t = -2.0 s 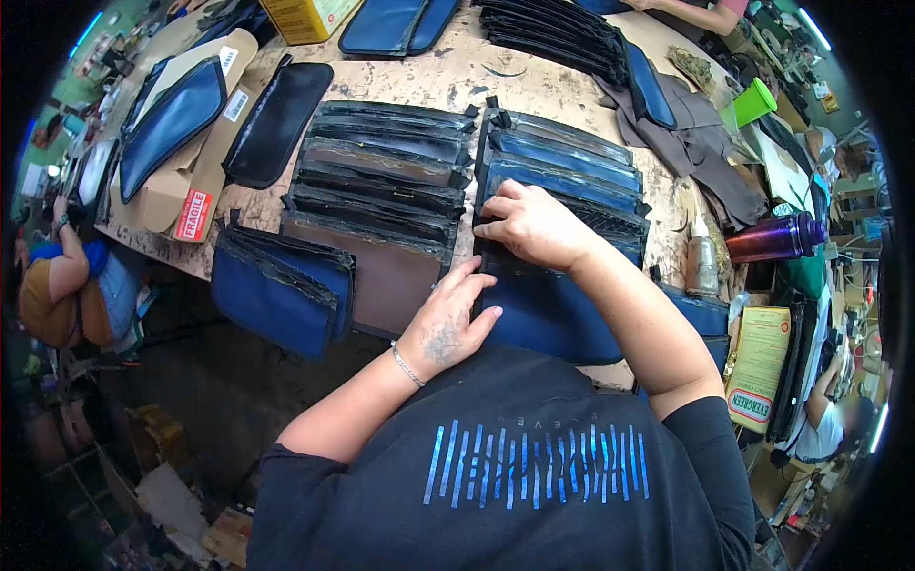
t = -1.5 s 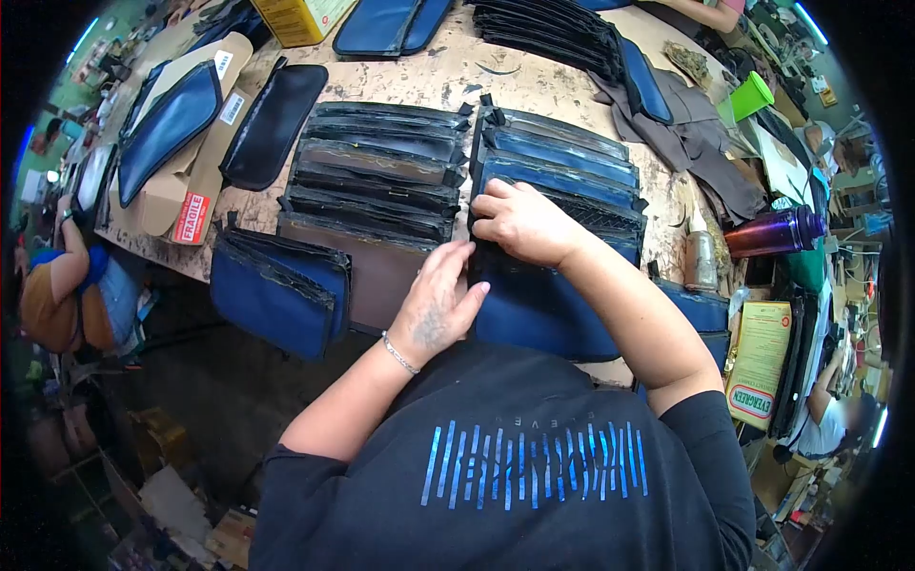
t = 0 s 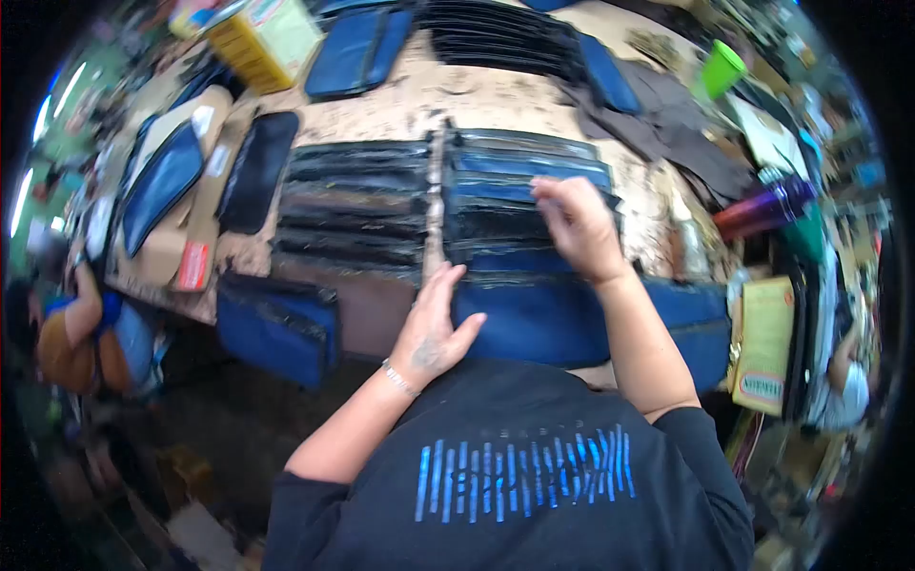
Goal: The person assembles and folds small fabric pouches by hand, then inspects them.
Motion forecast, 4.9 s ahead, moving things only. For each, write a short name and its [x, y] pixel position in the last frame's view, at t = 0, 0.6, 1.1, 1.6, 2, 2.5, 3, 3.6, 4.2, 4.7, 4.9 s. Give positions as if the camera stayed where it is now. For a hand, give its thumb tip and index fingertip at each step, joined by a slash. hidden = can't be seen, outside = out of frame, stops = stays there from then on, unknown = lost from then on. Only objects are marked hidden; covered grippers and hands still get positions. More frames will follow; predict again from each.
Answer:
left hand: [479, 317]/[459, 268] [541, 280]/[551, 246] [556, 285]/[567, 257] [563, 273]/[571, 246] unknown
right hand: [547, 201]/[540, 183] [625, 233]/[628, 230] [626, 235]/[630, 233] [622, 239]/[622, 236] [622, 241]/[620, 233] [642, 209]/[654, 198] [598, 198]/[567, 208] [665, 283]/[598, 197] [591, 370]/[547, 260] [551, 276]/[556, 234] [534, 306]/[540, 275]

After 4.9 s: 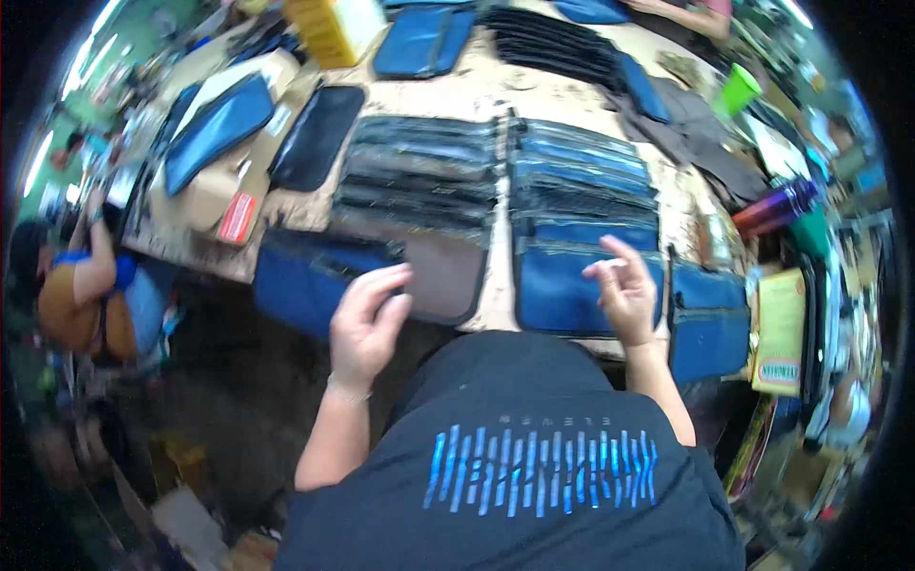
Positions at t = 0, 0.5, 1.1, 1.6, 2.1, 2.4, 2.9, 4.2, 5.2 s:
navy blue zippered pouch: [310, 287] [310, 287] [310, 287] [310, 287] [310, 287] [314, 281] [253, 250] [617, 164] [626, 171]
left hand: [406, 298]/[406, 278] [433, 255]/[436, 233] [387, 286]/[337, 234] [398, 315]/[328, 266] [388, 314]/[334, 272] [374, 310]/[358, 300] [214, 186]/[225, 211] [560, 118]/[545, 49] [550, 108]/[556, 101]
right hand: [597, 265]/[602, 238] [598, 295]/[604, 281] [539, 298]/[546, 286] [465, 272]/[473, 261] [467, 295]/[475, 285] [469, 295]/[475, 285] [507, 212]/[490, 153] [682, 191]/[664, 174] [702, 201]/[688, 179]

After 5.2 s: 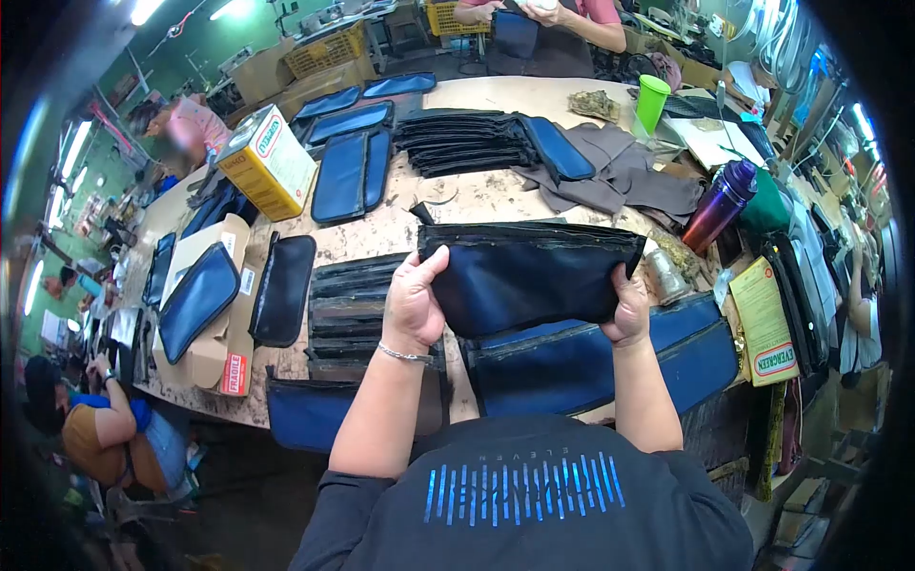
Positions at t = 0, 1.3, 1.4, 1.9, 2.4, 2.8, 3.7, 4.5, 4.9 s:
navy blue zippered pouch: [529, 278] [522, 270] [519, 271] [510, 261] [502, 256] [514, 258] [526, 255] [544, 264] [565, 265]
left hand: [443, 249]/[449, 238] [507, 274]/[502, 274] [496, 275]/[493, 277] [469, 278]/[467, 283] [477, 269]/[476, 272] [503, 265]/[502, 262] [517, 256]/[512, 248] [538, 246]/[516, 183] [555, 255]/[543, 238]
right hand: [621, 264]/[604, 246] [563, 264]/[562, 233] [598, 250]/[613, 218] [681, 263]/[687, 248] [698, 235]/[709, 235] [509, 290]/[523, 259] [540, 262]/[555, 227] [560, 259]/[561, 227] [589, 254]/[593, 226]

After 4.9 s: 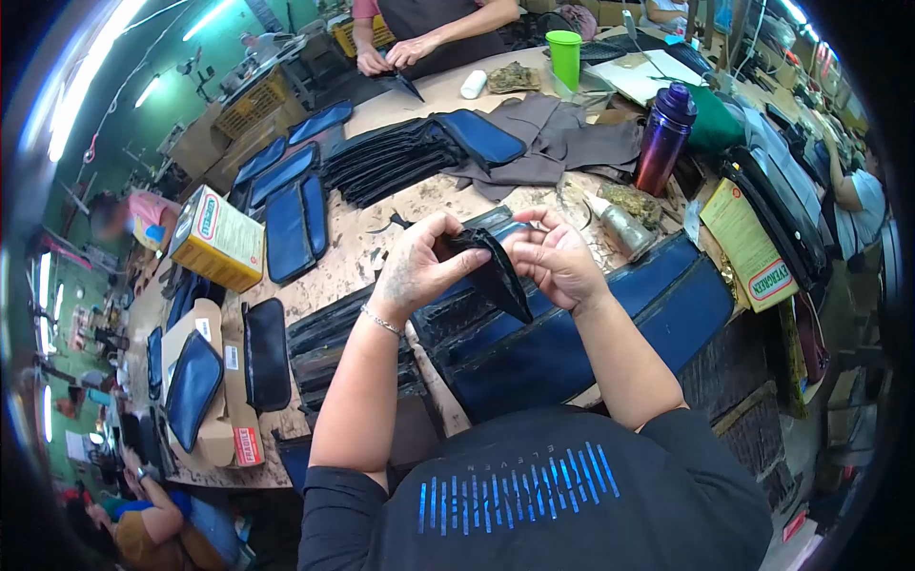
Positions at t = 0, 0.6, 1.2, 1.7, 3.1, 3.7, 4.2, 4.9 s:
navy blue zippered pouch: [493, 267] [496, 258] [505, 272] [508, 275] [453, 263] [447, 311] [471, 317] [461, 288]
left hand: [483, 258]/[467, 244] [512, 266]/[487, 246] [523, 282]/[503, 261] [528, 291]/[512, 270] [480, 344]/[385, 242] [419, 323]/[404, 293] [442, 330]/[427, 297] [446, 283]/[433, 256]
right hand: [517, 247]/[516, 214] [526, 252]/[552, 219] [539, 270]/[550, 208] [541, 278]/[551, 235] [440, 209]/[437, 195] [441, 229]/[431, 174] [457, 296]/[428, 227] [488, 304]/[466, 235]

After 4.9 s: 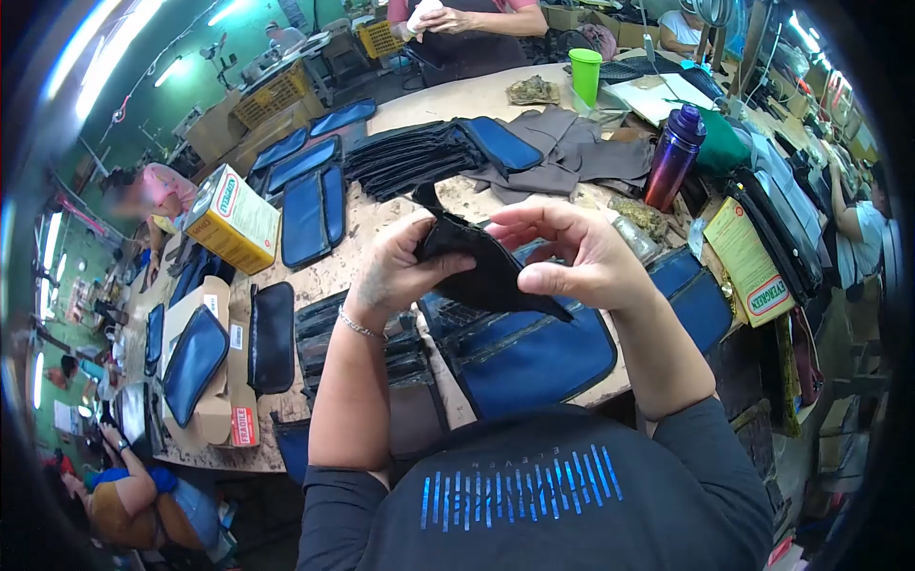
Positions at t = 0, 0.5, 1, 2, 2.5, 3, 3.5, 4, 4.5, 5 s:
navy blue zippered pouch: [486, 271] [479, 245] [492, 257] [496, 249] [513, 252] [508, 250] [509, 252] [512, 258] [506, 258] [503, 248]
left hand: [472, 266]/[462, 240] [502, 264]/[493, 261] [486, 250]/[480, 254] [501, 244]/[490, 241] [517, 244]/[488, 231] [528, 253]/[508, 235] [527, 265]/[508, 243] [531, 276]/[517, 252] [515, 261]/[477, 240] [531, 269]/[495, 248]
right hand: [518, 278]/[499, 217] [512, 253]/[507, 234] [508, 252]/[495, 240] [523, 229]/[527, 204] [544, 218]/[558, 179] [531, 236]/[553, 193] [533, 244]/[562, 179] [547, 259]/[557, 189] [564, 280]/[583, 197] [538, 245]/[545, 229]

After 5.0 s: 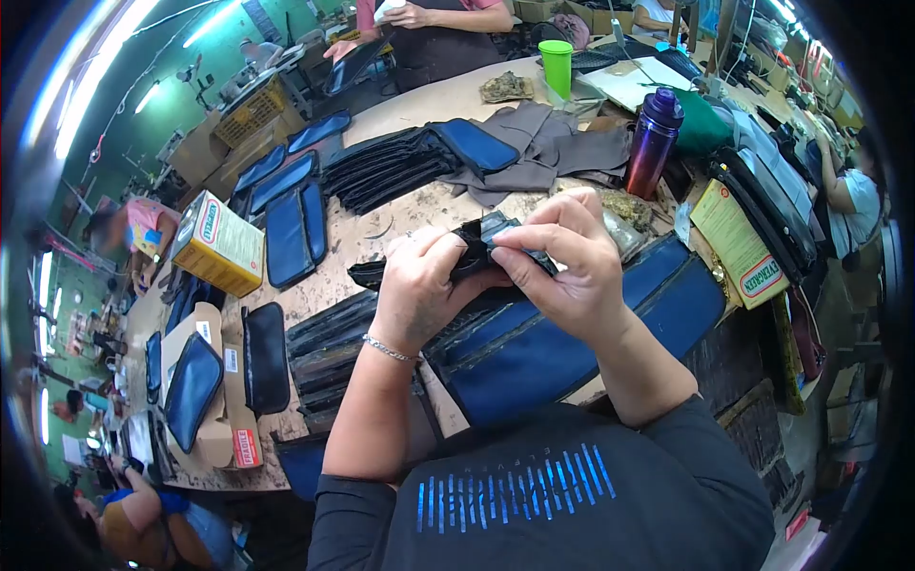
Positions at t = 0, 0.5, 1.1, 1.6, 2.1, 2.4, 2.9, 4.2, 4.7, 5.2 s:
navy blue zippered pouch: [469, 260] [468, 283] [478, 286] [467, 266] [465, 247] [427, 288] [438, 286] [447, 298] [402, 284] [433, 227]
left hand: [502, 277]/[463, 260] [512, 292]/[485, 274] [524, 286]/[486, 270] [512, 268]/[468, 235] [402, 254]/[367, 218] [371, 253]/[401, 254] [430, 279]/[429, 289] [413, 252]/[410, 270] [376, 234]/[371, 251] [414, 241]/[407, 278]
right hand: [503, 255]/[507, 238] [513, 257]/[515, 243] [508, 269]/[519, 170] [511, 283]/[504, 255] [525, 252]/[524, 229] [491, 314]/[483, 305] [406, 252]/[409, 214] [419, 251]/[415, 232] [414, 272]/[429, 236] [418, 263]/[432, 267]

